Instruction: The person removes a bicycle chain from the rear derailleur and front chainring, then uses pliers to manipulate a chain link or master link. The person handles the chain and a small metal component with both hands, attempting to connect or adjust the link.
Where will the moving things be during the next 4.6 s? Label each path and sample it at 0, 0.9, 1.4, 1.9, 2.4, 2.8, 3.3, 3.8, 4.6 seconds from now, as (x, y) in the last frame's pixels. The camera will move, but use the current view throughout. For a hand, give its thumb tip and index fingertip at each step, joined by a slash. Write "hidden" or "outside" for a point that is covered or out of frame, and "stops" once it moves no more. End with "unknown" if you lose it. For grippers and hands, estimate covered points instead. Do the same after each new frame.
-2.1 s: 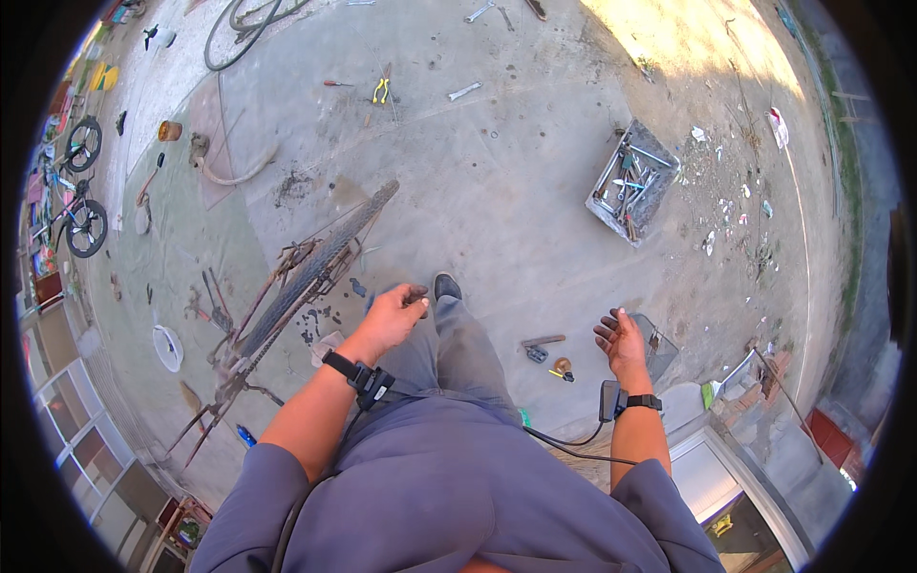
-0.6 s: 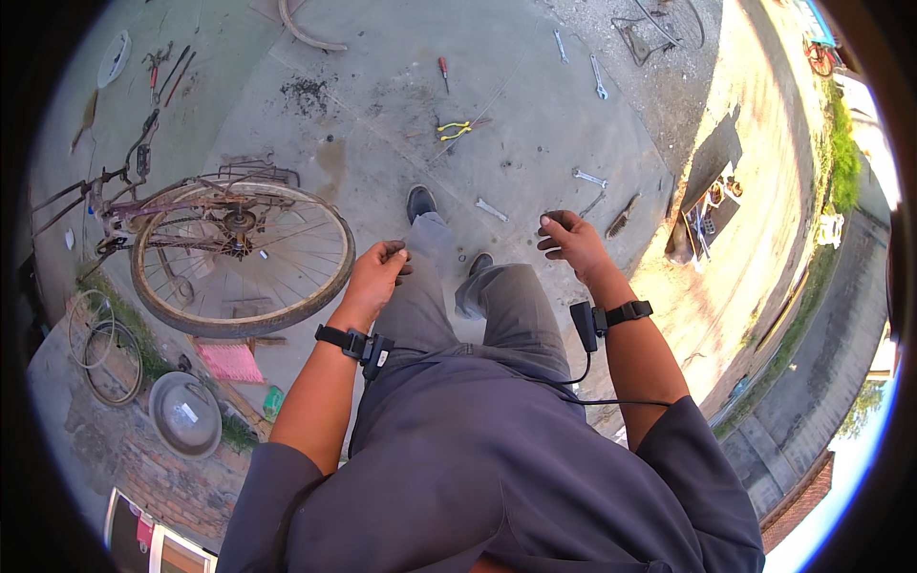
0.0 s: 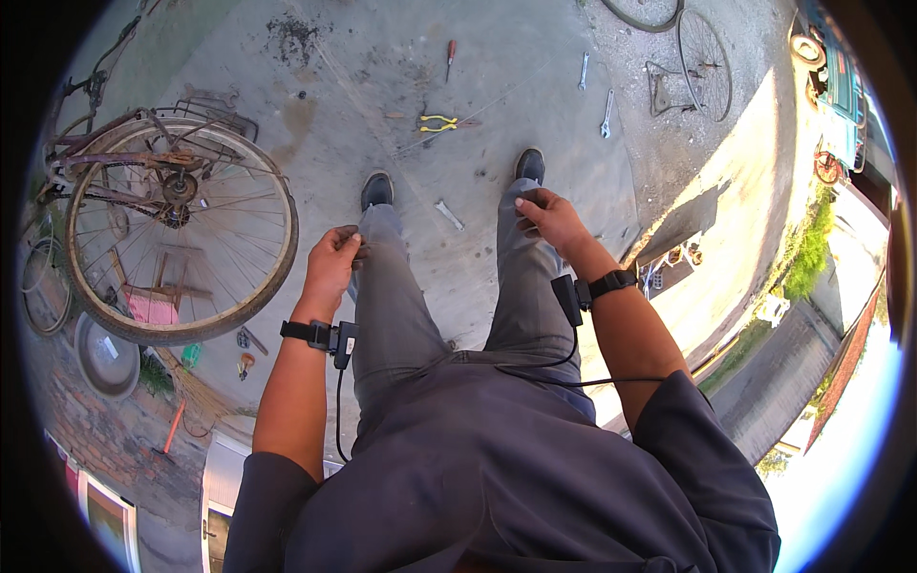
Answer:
red-handled screwdriver: (450, 59) (450, 59) (447, 68) (485, 80) (800, 240) hidden hidden hidden hidden
dark metal arm with eyelet: hidden (426, 155) (427, 162) (452, 119) (708, 243) (714, 557) outside outside outside
dark metal arm with pin: hidden hidden hidden (438, 122) (690, 265) outside outside outside outside
left hand: (355, 236)/(357, 230) (430, 159)/(418, 157) (430, 167)/(419, 162) (449, 125)/(444, 116) (679, 270)/(705, 263) (670, 572)/outside outside outside outside
right hand: (516, 204)/(517, 207) (479, 84)/(482, 75) (460, 64)/(455, 59) (493, 91)/(483, 83) (695, 256)/(695, 228) (695, 550)/(714, 553) outside outside outside

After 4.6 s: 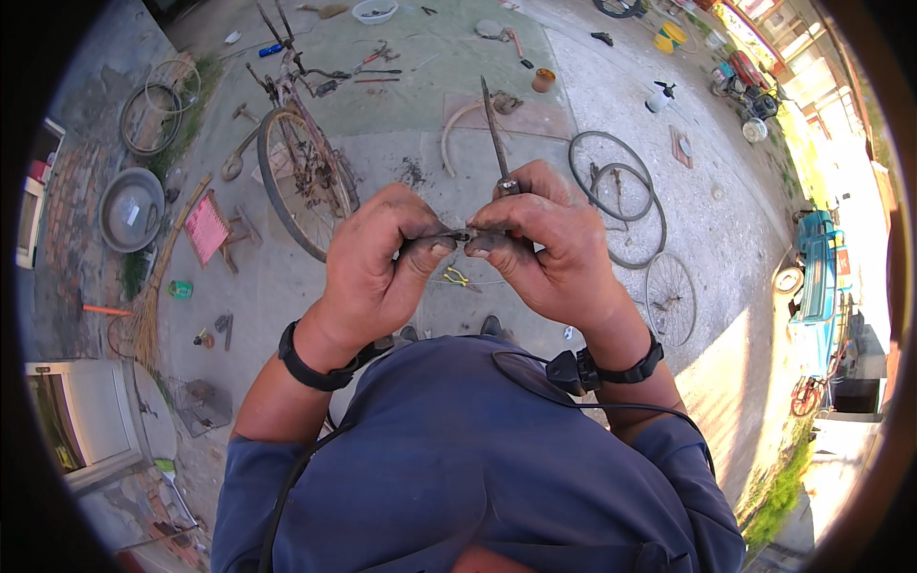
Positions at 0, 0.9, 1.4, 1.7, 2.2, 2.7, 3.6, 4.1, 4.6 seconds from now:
red-handled screwdriver: (506, 178) (363, 255) (205, 313) (183, 296) (176, 198) (207, 182) (235, 291) (263, 326) (253, 318)
dark metal arm with eyelet: (481, 233) (372, 296) (216, 339) (189, 317) (174, 215) (195, 193) (230, 282) (256, 316) (249, 309)
dark metal arm with pin: (447, 236) (352, 314) (211, 356) (182, 331) (168, 227) (188, 190) (235, 271) (260, 307) (253, 301)
left hand: (450, 241)/(429, 236) (363, 315)/(348, 317) (214, 354)/(212, 360) (183, 330)/(182, 336) (167, 222)/(169, 230) (188, 191)/(188, 195) (233, 274)/(232, 271) (258, 308)/(260, 306) (251, 302)/(254, 297)
right hand: (473, 255)/(482, 226) (375, 315)/(368, 296) (218, 351)/(216, 337) (190, 323)/(187, 316) (172, 219)/(172, 211) (190, 195)/(195, 194) (228, 282)/(229, 282) (256, 314)/(258, 315) (248, 305)/(251, 307)

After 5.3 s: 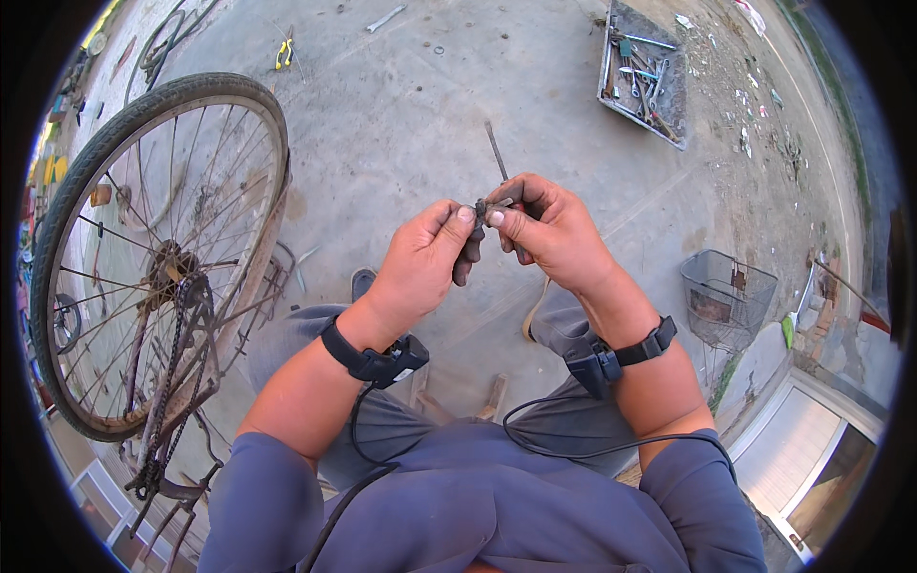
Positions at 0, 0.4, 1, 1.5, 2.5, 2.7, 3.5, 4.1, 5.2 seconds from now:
dark metal arm with eyelet: (493, 208) (491, 223) (497, 222) (497, 222) (501, 224) (502, 224) (505, 227) (508, 225) (512, 205)
dark metal arm with pin: (470, 226) (470, 230) (468, 228) (472, 229) (472, 236) (473, 235) (476, 245) (471, 230) (446, 219)
left hand: (468, 210)/(474, 238) (477, 235)/(463, 237) (476, 229)/(468, 244) (479, 234)/(465, 240) (480, 240)/(468, 241) (481, 240)/(469, 242) (478, 228)/(483, 257) (468, 214)/(478, 238) (477, 224)/(481, 220)
right hand: (489, 211)/(486, 210) (489, 218)/(486, 223) (492, 228)/(490, 226) (492, 225)/(492, 225) (493, 234)/(495, 233) (493, 234)/(495, 233) (499, 238)/(501, 231) (500, 241)/(498, 233) (515, 216)/(501, 207)

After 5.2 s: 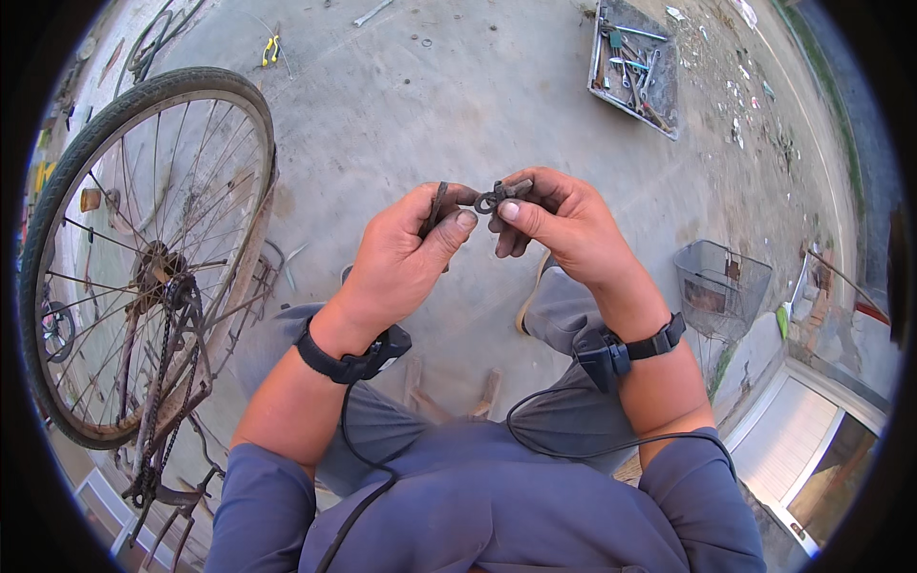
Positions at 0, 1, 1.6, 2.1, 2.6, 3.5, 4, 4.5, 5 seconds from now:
dark metal arm with eyelet: (503, 193) (498, 202) (488, 231) (484, 235) (489, 236) (494, 239) (486, 237) (499, 245) (487, 229)
dark metal arm with pin: (434, 209) (406, 215) (438, 233) (443, 233) (450, 246) (450, 239) (442, 239) (453, 252) (437, 226)
left hand: (467, 214)/(471, 210) (453, 198)/(454, 186) (471, 238)/(463, 220) (470, 243)/(457, 240) (475, 241)/(462, 240) (480, 240)/(469, 244) (472, 234)/(465, 247) (479, 244)/(468, 243) (466, 223)/(471, 240)
right hand: (506, 205)/(491, 196) (500, 206)/(487, 206) (490, 224)/(487, 247) (482, 240)/(485, 238) (489, 234)/(490, 255) (497, 219)/(497, 247) (487, 229)/(489, 240) (495, 212)/(492, 251) (491, 218)/(488, 236)

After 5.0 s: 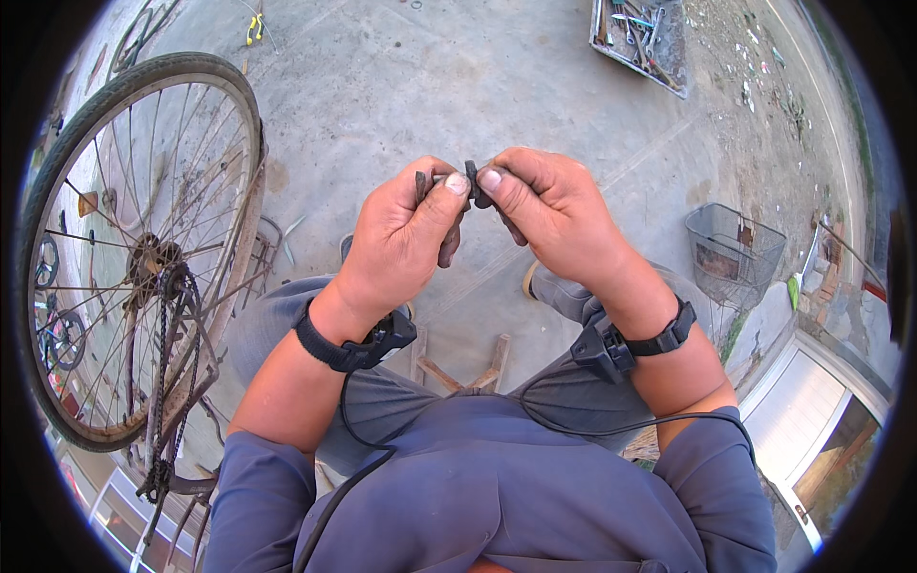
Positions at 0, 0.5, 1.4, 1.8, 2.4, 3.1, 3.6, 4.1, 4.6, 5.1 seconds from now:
dark metal arm with eyelet: (480, 188) (503, 176) (491, 191) (485, 190) (485, 191) (487, 179) (487, 180) (479, 179) (484, 177) (500, 166)
left hand: (457, 182)/(464, 201) (457, 188)/(452, 165) (459, 195)/(456, 176) (450, 198)/(447, 182) (452, 186)/(454, 189) (472, 184)/(466, 161) (474, 202)/(469, 157) (465, 193)/(465, 161) (468, 189)/(466, 168) (451, 179)/(463, 179)
right hand: (484, 175)/(483, 196) (512, 149)/(510, 185) (490, 166)/(492, 207) (486, 176)/(490, 213) (495, 191)/(503, 192) (498, 159)/(488, 192) (496, 182)/(491, 198) (493, 194)/(486, 178) (495, 186)/(489, 169) (514, 160)/(492, 158)

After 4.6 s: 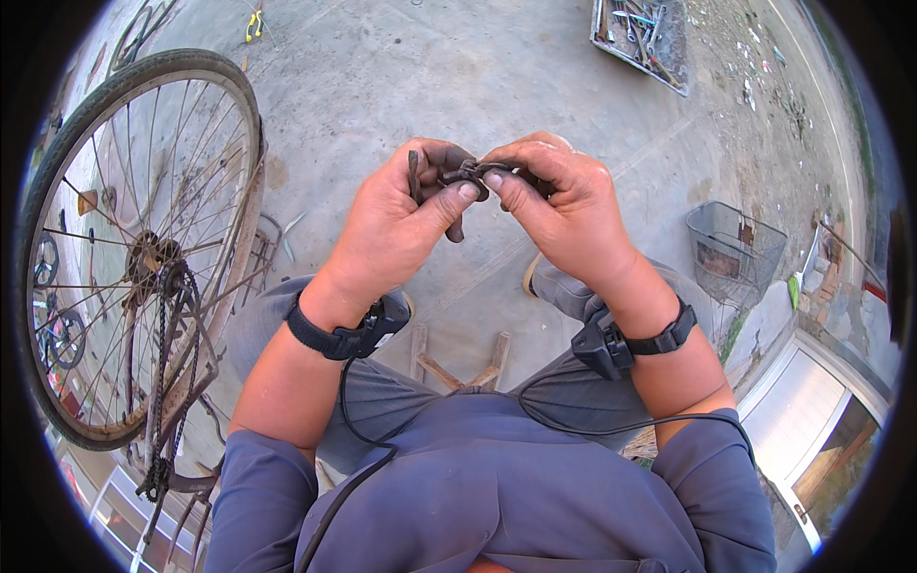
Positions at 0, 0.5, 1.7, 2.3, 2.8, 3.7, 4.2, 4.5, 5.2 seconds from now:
dark metal arm with eyelet: (484, 173) (501, 162) (490, 169) (489, 180) (488, 180) (488, 182) (487, 176) (498, 145) (496, 149)
dark metal arm with pin: (417, 182) (440, 178) (470, 187) (469, 197) (467, 199) (469, 199) (471, 192) (468, 165) (470, 172)
left hand: (468, 185)/(466, 164) (451, 175)/(463, 175) (470, 199)/(471, 201) (471, 210)/(462, 212) (471, 206)/(457, 207) (469, 213)/(460, 230) (468, 206)/(459, 207) (463, 184)/(461, 185) (462, 190)/(466, 171)
right hand: (495, 182)/(489, 165) (515, 156)/(493, 153) (488, 185)/(467, 150) (486, 200)/(476, 177) (490, 193)/(478, 175) (495, 200)/(472, 187) (497, 189)/(481, 171) (499, 155)/(484, 152) (497, 166)/(479, 150)

